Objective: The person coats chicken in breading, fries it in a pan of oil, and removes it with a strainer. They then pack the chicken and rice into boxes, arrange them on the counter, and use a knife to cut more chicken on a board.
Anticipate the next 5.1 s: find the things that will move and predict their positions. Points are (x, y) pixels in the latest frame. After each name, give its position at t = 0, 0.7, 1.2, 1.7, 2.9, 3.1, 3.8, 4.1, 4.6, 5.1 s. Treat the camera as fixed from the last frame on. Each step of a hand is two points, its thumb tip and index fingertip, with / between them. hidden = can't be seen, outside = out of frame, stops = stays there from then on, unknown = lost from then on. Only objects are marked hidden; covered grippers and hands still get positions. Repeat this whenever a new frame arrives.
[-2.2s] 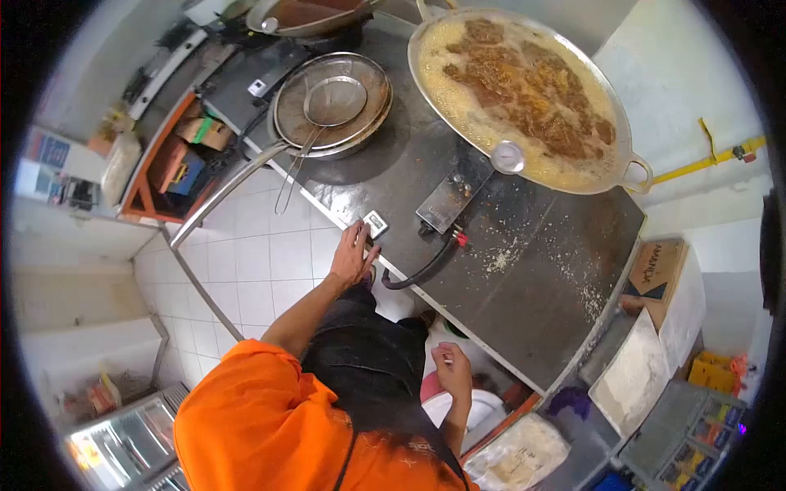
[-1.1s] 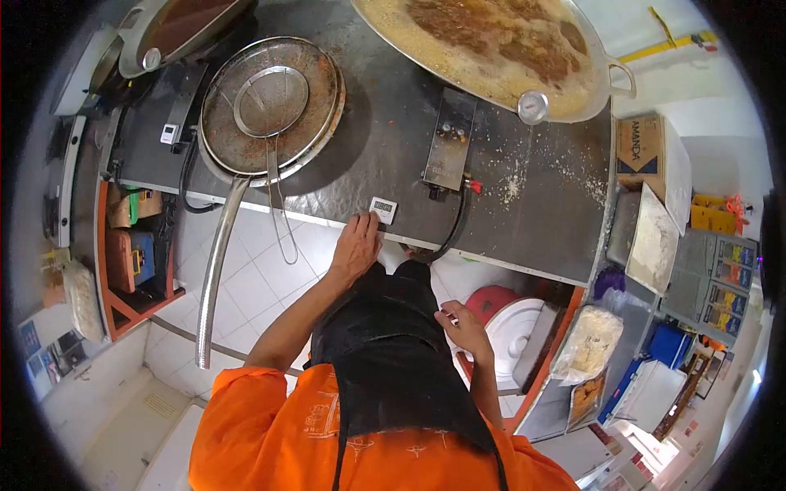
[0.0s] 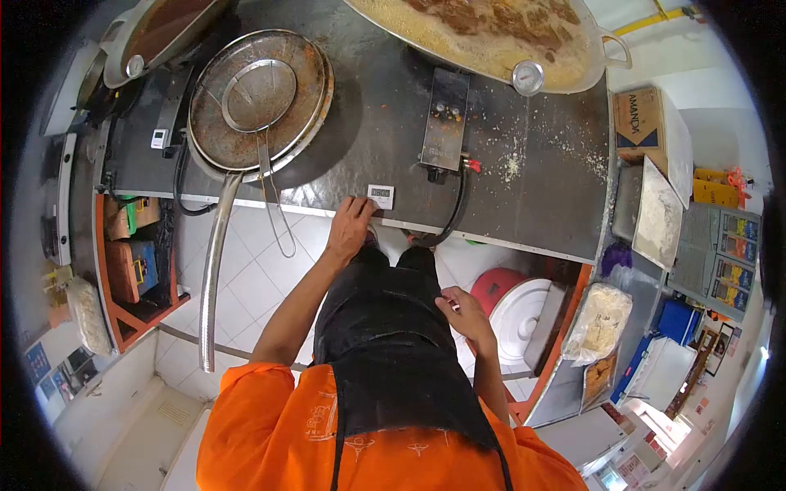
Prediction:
small wire mesh skimmer: (259, 96) (259, 96) (259, 96) (259, 96) (259, 96) (258, 95) outside outside outside outside
left hand: (365, 219)/(372, 203) (363, 216)/(370, 204) (362, 215)/(370, 202) (362, 214)/(370, 201) (301, 293)/(302, 299) (291, 327)/(293, 336) (304, 294)/(310, 296) (320, 307)/(325, 309) (340, 325)/(346, 327) (339, 320)/(345, 321)

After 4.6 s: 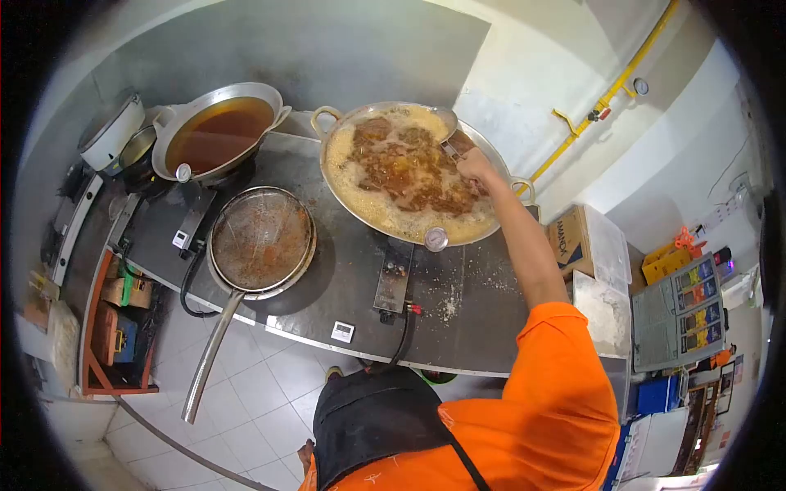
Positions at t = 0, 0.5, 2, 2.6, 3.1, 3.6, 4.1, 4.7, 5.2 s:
small wire mesh skimmer: (437, 125) (395, 124) (271, 237) (445, 109) (492, 190) (440, 209) (411, 199) (356, 163) (287, 198)
left hand: (304, 437)/(310, 440) (304, 432)/(309, 435) (294, 445)/(301, 449) (291, 426)/(295, 430) (290, 411)/(294, 416) (289, 415)/(293, 419) (291, 420)/(295, 425) (290, 436)/(295, 440) (289, 442)/(296, 446)
right hand: (464, 168)/(466, 173) (444, 164)/(439, 164) (329, 312)/(332, 305) (487, 217)/(493, 211) (556, 260)/(556, 260) (532, 266)/(544, 267) (505, 240)/(515, 237) (410, 218)/(419, 219) (338, 303)/(340, 300)

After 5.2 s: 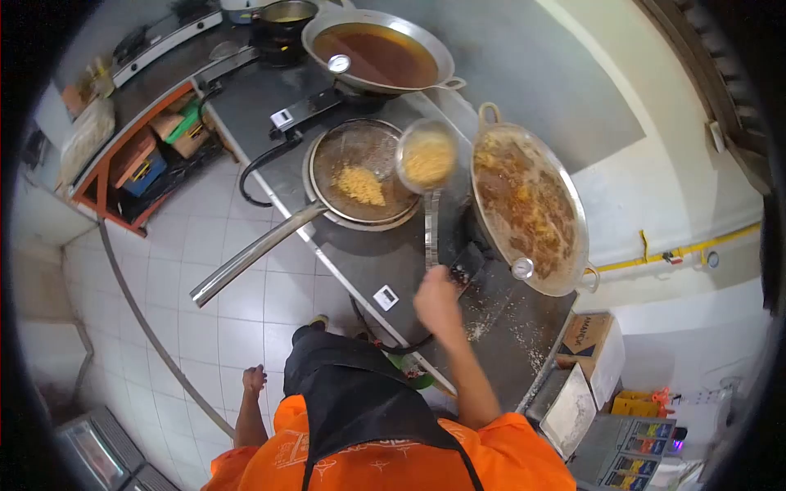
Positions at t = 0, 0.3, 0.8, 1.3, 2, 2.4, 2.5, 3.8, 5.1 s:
small wire mesh skimmer: (426, 156) (378, 165) (608, 221) (583, 256) (553, 236) (544, 226) (545, 226) (578, 266) (588, 240)
left hand: (260, 365)/(263, 372) (257, 358)/(259, 364) (275, 343)/(275, 348) (284, 354)/(283, 359) (294, 352)/(293, 358) (291, 367)/(289, 371) (289, 375)/(285, 375) (283, 343)/(282, 346) (281, 348)/(279, 352)
right hand: (435, 278)/(438, 277) (410, 273)/(414, 270) (593, 284)/(599, 280) (611, 289)/(610, 290) (579, 265)/(575, 266) (569, 255)/(564, 254) (565, 253)/(562, 255) (611, 303)/(611, 308) (608, 288)/(606, 283)

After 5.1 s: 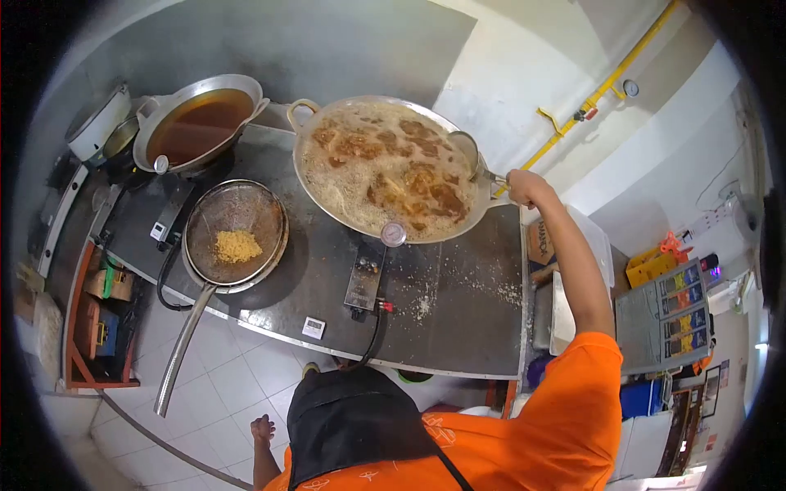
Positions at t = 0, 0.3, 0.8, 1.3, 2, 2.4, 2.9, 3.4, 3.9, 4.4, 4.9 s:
small wire mesh skimmer: (463, 157) (442, 157) (408, 154) (408, 154) (433, 138) (447, 126) (464, 193) (411, 202) (340, 185) (239, 204) (326, 97)
left hand: (266, 415)/(268, 419) (276, 427)/(278, 431) (286, 435)/(290, 439) (286, 429)/(288, 433) (273, 427)/(277, 431) (271, 429)/(274, 432) (269, 415)/(271, 419) (257, 407)/(262, 412) (266, 426)/(271, 430) (269, 433)/(274, 437) (263, 426)/(269, 430)
right hand: (517, 190)/(514, 186) (485, 174)/(483, 175) (452, 159)/(452, 163) (461, 160)/(462, 166) (481, 154)/(485, 154) (492, 158)/(494, 161) (543, 233)/(543, 223) (505, 252)/(502, 248) (437, 218)/(436, 217) (329, 277)/(337, 272) (418, 211)/(420, 191)

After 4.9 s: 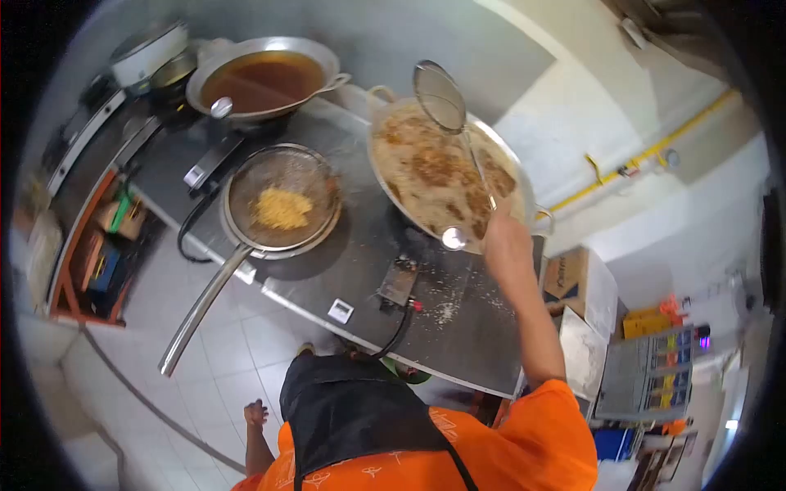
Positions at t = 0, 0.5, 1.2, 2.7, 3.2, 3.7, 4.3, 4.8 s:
small wire mesh skimmer: (440, 97) (512, 155) (441, 123) (326, 126) (536, 194) (511, 214) (463, 196) (454, 181)
left hand: (259, 399)/(263, 404) (265, 391)/(267, 396) (274, 409)/(277, 413) (253, 405)/(257, 409) (263, 399)/(265, 402) (274, 393)/(276, 398) (270, 393)/(272, 397) (275, 403)/(277, 406)
right hand: (497, 226)/(503, 209) (526, 209)/(531, 211) (480, 178)/(485, 183) (408, 257)/(414, 247) (562, 241)/(564, 234) (542, 227)/(536, 229) (503, 211)/(497, 213) (491, 200)/(493, 204)

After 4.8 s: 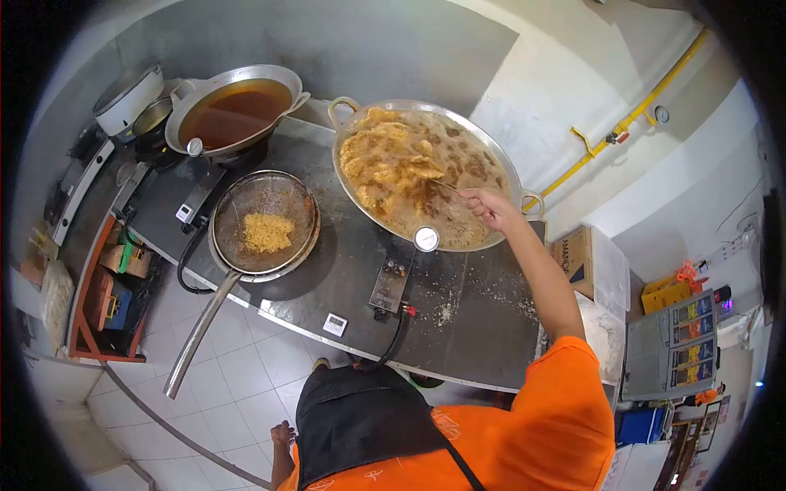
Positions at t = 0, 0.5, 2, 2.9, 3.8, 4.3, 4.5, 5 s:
small wire mesh skimmer: (420, 179) (458, 198) (287, 237) hidden hidden hidden hidden hidden
left hand: (285, 419)/(288, 422) (282, 409)/(284, 413) (262, 396)/(263, 397) (396, 489)/(388, 485) outside outside outside outside
right hand: (463, 193)/(466, 196) (519, 221)/(516, 225) (288, 305)/(287, 314) outside outside outside outside outside

